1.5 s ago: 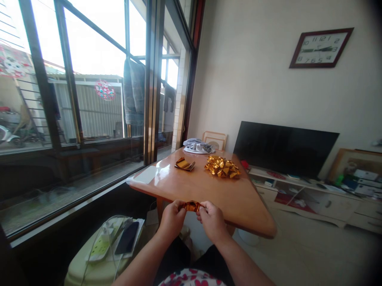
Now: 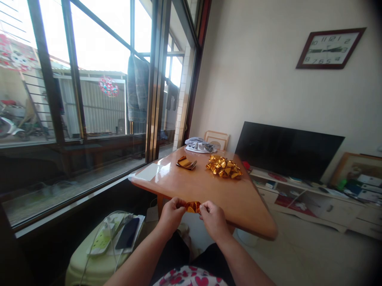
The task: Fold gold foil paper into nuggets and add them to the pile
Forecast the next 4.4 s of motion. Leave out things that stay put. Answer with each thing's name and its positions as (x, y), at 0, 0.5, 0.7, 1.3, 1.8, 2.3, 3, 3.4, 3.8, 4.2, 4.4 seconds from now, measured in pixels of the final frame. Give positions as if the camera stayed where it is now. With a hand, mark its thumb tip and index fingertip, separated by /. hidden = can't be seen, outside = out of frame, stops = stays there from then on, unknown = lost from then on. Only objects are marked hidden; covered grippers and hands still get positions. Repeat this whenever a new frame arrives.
gold foil paper piece: (193, 207) (192, 208) (192, 208) (194, 209) (197, 208) (197, 206) (192, 202) (191, 200) (194, 197) stops
left hand: (186, 209)/(186, 206) (187, 208)/(184, 202) (188, 208)/(185, 203) (189, 209)/(192, 205) (191, 211)/(192, 203) (194, 209)/(193, 199) (190, 203)/(188, 193) (188, 202)/(185, 193) (191, 203)/(190, 192) stops
right hand: (202, 205)/(201, 213) (201, 206)/(200, 213) (201, 206)/(200, 213) (202, 205)/(200, 213) (205, 205)/(204, 210) (204, 202)/(201, 207) (199, 205)/(201, 205) (199, 207)/(200, 205) (199, 207)/(199, 208) stops

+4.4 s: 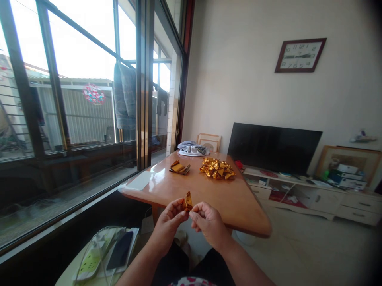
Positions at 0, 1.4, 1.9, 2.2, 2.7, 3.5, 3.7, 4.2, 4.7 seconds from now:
gold foil paper piece: (189, 203) (190, 208) (188, 208) (187, 207) (187, 202) (199, 187) (200, 185) (203, 173) (203, 175)
left hand: (186, 212)/(185, 201) (184, 211)/(190, 208) (180, 208)/(191, 209) (180, 206)/(191, 210) (182, 201)/(191, 206) (196, 186)/(197, 184) (197, 183)/(198, 181) (200, 178)/(201, 172) (201, 179)/(202, 172)
right hand: (191, 212)/(193, 214) (199, 206)/(195, 204) (198, 206)/(194, 205) (197, 207)/(195, 206) (197, 204)/(195, 204) (204, 191)/(204, 186) (205, 187)/(205, 185) (208, 174)/(206, 176) (207, 176)/(205, 175)

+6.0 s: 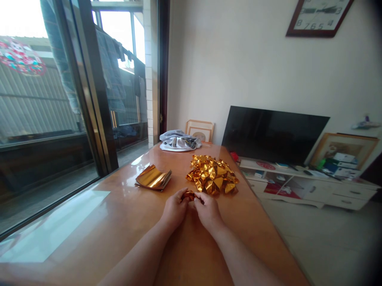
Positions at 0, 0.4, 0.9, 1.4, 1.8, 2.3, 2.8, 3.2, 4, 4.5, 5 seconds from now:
left hand: (188, 198)/(189, 188) (187, 197)/(186, 187) (186, 194)/(189, 190) (183, 197)/(189, 192) (186, 198)/(190, 191) (187, 200)/(187, 189) (186, 196)/(188, 189) (183, 190)/(189, 188) (193, 198)/(195, 191) (184, 190)/(183, 193) (186, 193)/(188, 189)
right hand: (196, 199)/(191, 194) (197, 199)/(196, 187) (200, 197)/(196, 188) (202, 197)/(197, 190) (205, 195)/(200, 189) (197, 199)/(193, 197) (201, 197)/(200, 206) (202, 197)/(203, 204) (201, 201)/(198, 206) (199, 201)/(199, 200) (194, 201)/(195, 203)

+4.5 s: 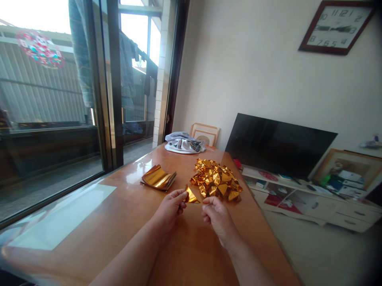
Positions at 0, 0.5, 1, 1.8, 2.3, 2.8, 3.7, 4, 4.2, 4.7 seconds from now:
gold foil paper piece: (192, 196) (194, 198) (197, 198) (200, 203) (198, 204) stops
left hand: (190, 193)/(189, 196) (192, 196)/(193, 192) (188, 194)/(191, 190) (198, 203)/(198, 204) (197, 201)/(195, 206) stops

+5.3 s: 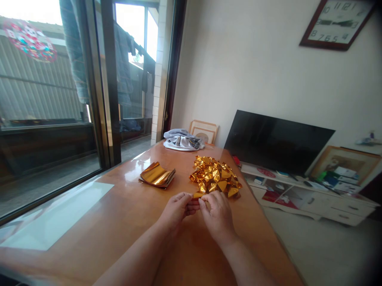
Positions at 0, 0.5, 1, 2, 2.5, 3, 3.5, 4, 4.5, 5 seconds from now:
gold foil paper piece: (198, 196) (198, 197) (199, 194) (203, 196) (199, 208) (198, 207) (198, 209) stops
left hand: (195, 195)/(196, 200) (200, 199)/(196, 204) (191, 194)/(192, 200) (192, 196)/(197, 199) (199, 203)/(199, 205) (200, 203)/(197, 203) (201, 203)/(200, 206) (200, 205)/(200, 209) stops
right hand: (204, 201)/(203, 203) (203, 200)/(204, 201) (215, 192)/(214, 194) unknown

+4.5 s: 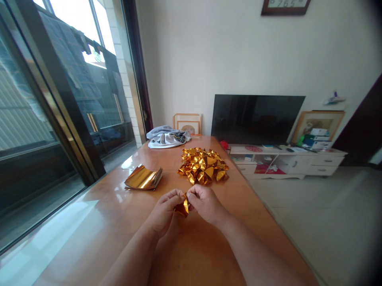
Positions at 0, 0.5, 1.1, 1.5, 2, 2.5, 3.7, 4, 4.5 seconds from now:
gold foil paper piece: (184, 205) (185, 205) (186, 202) (185, 203) (184, 202) (185, 205) (183, 194) (184, 189) (185, 192)
left hand: (185, 198)/(187, 203) (185, 199)/(186, 202) (186, 197)/(185, 199) (187, 198)/(185, 199) (189, 201)/(187, 201) (189, 205)/(187, 203) (178, 190)/(178, 191) (179, 191)/(179, 189) (182, 195)/(182, 191)
right hand: (188, 196)/(189, 201) (189, 198)/(189, 201) (193, 197)/(190, 201) (191, 198)/(189, 201) (188, 197)/(188, 197) (189, 196)/(190, 200) (193, 186)/(195, 192) (192, 190)/(193, 193) (195, 191)/(193, 191)

